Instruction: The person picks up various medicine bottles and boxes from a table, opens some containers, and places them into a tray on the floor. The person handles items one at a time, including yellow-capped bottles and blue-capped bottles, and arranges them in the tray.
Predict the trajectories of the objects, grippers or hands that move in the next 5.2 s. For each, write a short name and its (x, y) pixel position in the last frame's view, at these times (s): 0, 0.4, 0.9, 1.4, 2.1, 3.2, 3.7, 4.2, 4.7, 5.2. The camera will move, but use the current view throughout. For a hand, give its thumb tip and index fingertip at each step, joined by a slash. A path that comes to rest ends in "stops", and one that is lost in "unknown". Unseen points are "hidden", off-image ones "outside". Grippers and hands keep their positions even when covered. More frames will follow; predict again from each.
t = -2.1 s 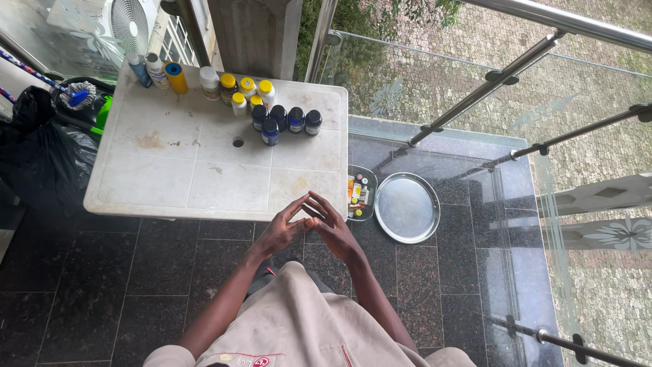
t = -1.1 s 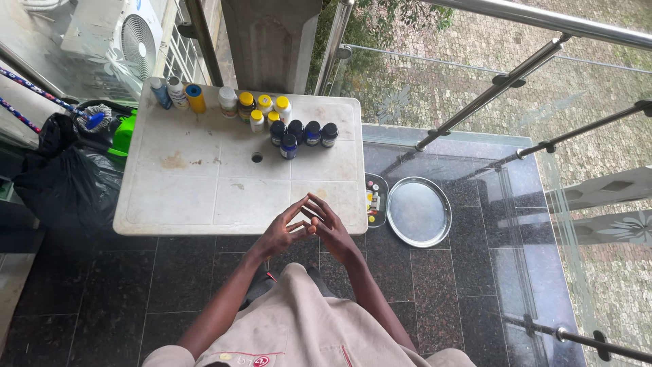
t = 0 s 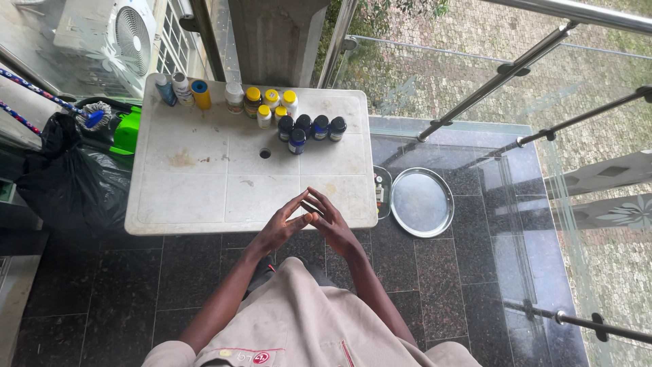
left hand: (309, 218)/(306, 191) (320, 230)/(314, 199) (312, 233)/(302, 198) (266, 211)/(266, 182) (245, 192)/(248, 172) (240, 173)/(245, 153) (202, 158)/(211, 141) (169, 158)/(182, 141) (169, 154)/(182, 139) (185, 152)/(194, 139)
right hand: (315, 217)/(309, 189) (324, 227)/(317, 197) (311, 221)/(305, 195) (267, 203)/(267, 179) (242, 190)/(246, 168) (238, 172)/(245, 148) (196, 153)/(208, 134) (159, 150)/(176, 132) (159, 146)/(175, 130) (179, 143)/(188, 130)

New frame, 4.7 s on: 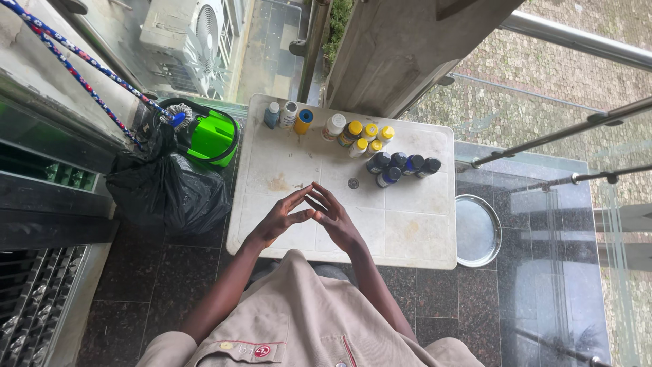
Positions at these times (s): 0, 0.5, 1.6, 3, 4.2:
yellow bottle with blue top: (304, 121) (304, 121) (304, 121) (298, 135) (315, 189)
left hand: (313, 215)/(310, 187) (328, 214)/(321, 188) (303, 170)/(300, 157) (289, 149)/(284, 146) (297, 189)/(302, 193)
right hand: (317, 216)/(313, 183) (334, 213)/(324, 184) (305, 161)/(302, 157) (303, 137)/(304, 132) (330, 188)/(320, 180)

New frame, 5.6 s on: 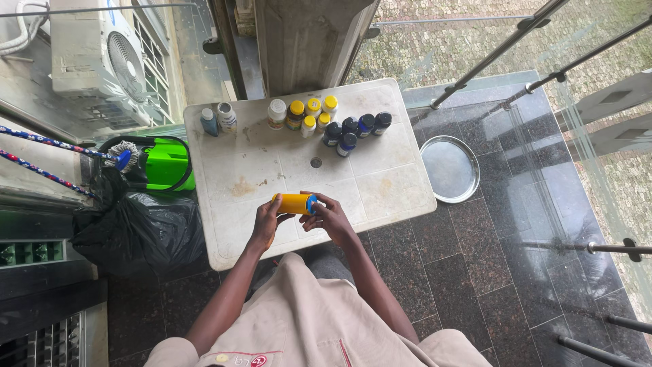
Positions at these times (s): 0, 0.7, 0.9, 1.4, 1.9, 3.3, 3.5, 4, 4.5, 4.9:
yellow bottle with blue top: (296, 204) (343, 204) (364, 204) (379, 207) (371, 217) (444, 228) (464, 230) (481, 232) (477, 221) (479, 216)
left hand: (278, 196)/(292, 202) (320, 192)/(320, 192) (349, 195)/(347, 186) (374, 203)/(370, 196) (362, 214)/(361, 205) (433, 220)/(429, 212) (450, 223)/(445, 215) (473, 228)/(460, 216) (471, 221)/(459, 207) (474, 219)/(460, 204)
right hand: (311, 201)/(302, 194) (355, 205)/(347, 195) (373, 207)/(366, 197) (387, 205)/(376, 200) (378, 217)/(369, 203) (444, 225)/(436, 214) (467, 229)/(455, 217) (485, 230)/(467, 218) (478, 222)/(463, 208) (482, 220)/(465, 204)

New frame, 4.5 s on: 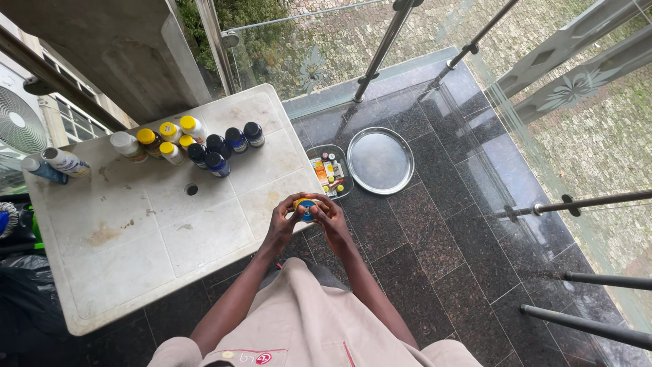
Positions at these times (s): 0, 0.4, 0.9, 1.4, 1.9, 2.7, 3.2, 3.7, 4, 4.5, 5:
yellow bottle with blue top: (306, 209) (305, 203) (347, 192) (389, 190) (411, 185) (406, 154) (414, 140) (446, 133) (446, 134) (414, 132) (385, 134)
left hand: (303, 210)/(308, 197) (306, 207)/(308, 194) (350, 192)/(346, 184) (392, 188)/(386, 179) (415, 183)/(406, 176) (410, 152)/(401, 147) (418, 141)/(406, 137) (449, 127)/(437, 130) (449, 129)/(437, 130) (415, 126)/(408, 128) (386, 128)/(382, 130)
right hand: (314, 209)/(309, 197) (316, 206)/(308, 193) (358, 192)/(348, 181) (401, 189)/(390, 179) (424, 183)/(410, 175) (420, 152)/(405, 146) (430, 137)/(413, 133) (460, 127)/(440, 128) (457, 128)/(441, 129) (420, 127)/(410, 129) (389, 131)/(383, 132)

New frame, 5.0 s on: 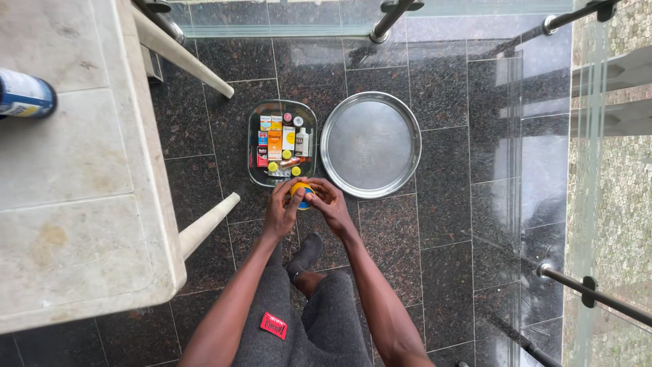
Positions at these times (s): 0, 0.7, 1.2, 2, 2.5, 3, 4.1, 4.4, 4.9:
yellow bottle with blue top: (302, 195) (320, 158) (352, 138) (345, 129) (343, 131) (343, 131) (337, 137) stops
left hand: (302, 192)/(304, 179) (322, 155)/(321, 144) (348, 135)/(345, 125) (346, 125)/(344, 121) (341, 128)/(342, 123) (335, 130)/(341, 122) (332, 139)/(330, 133) (333, 138)/(331, 132) (329, 136)/(328, 128)
right hand: (307, 196)/(305, 182) (327, 158)/(323, 147) (357, 137)/(352, 130) (352, 127)/(347, 124) (349, 129)/(345, 126) (342, 138)/(348, 126) (339, 137)/(346, 132) (339, 138)/(347, 130) (338, 140)/(347, 136)

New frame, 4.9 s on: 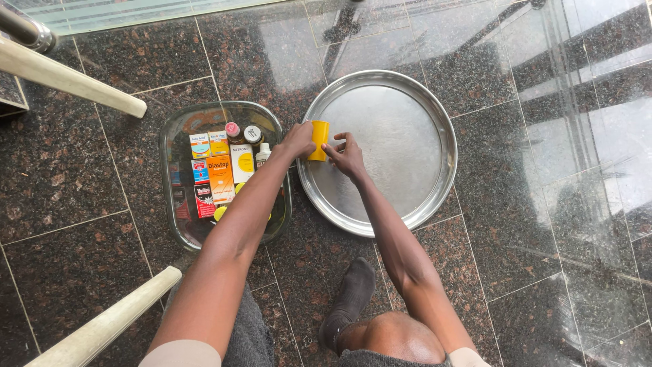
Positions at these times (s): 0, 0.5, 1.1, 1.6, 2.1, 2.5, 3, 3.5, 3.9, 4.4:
yellow bottle with blue top: (318, 141) (322, 138) (329, 122) (330, 123) (334, 122) (337, 124) (339, 126) (341, 129) (343, 130) (335, 132)
left hand: (310, 144)/(307, 133) (319, 148)/(309, 132) (329, 100)/(332, 107) (331, 104)/(336, 117) (334, 97)/(345, 123) (332, 95)/(344, 120) (345, 110)/(342, 116) (348, 112)/(345, 120) (348, 115)/(342, 121) (338, 121)/(327, 123)
right hand: (323, 147)/(336, 139) (317, 150)/(330, 137) (339, 130)/(341, 119) (347, 123)/(337, 118) (353, 124)/(341, 118) (355, 127)/(343, 118) (355, 126)/(342, 120) (353, 127)/(344, 122) (354, 127)/(344, 125) (344, 126)/(337, 127)

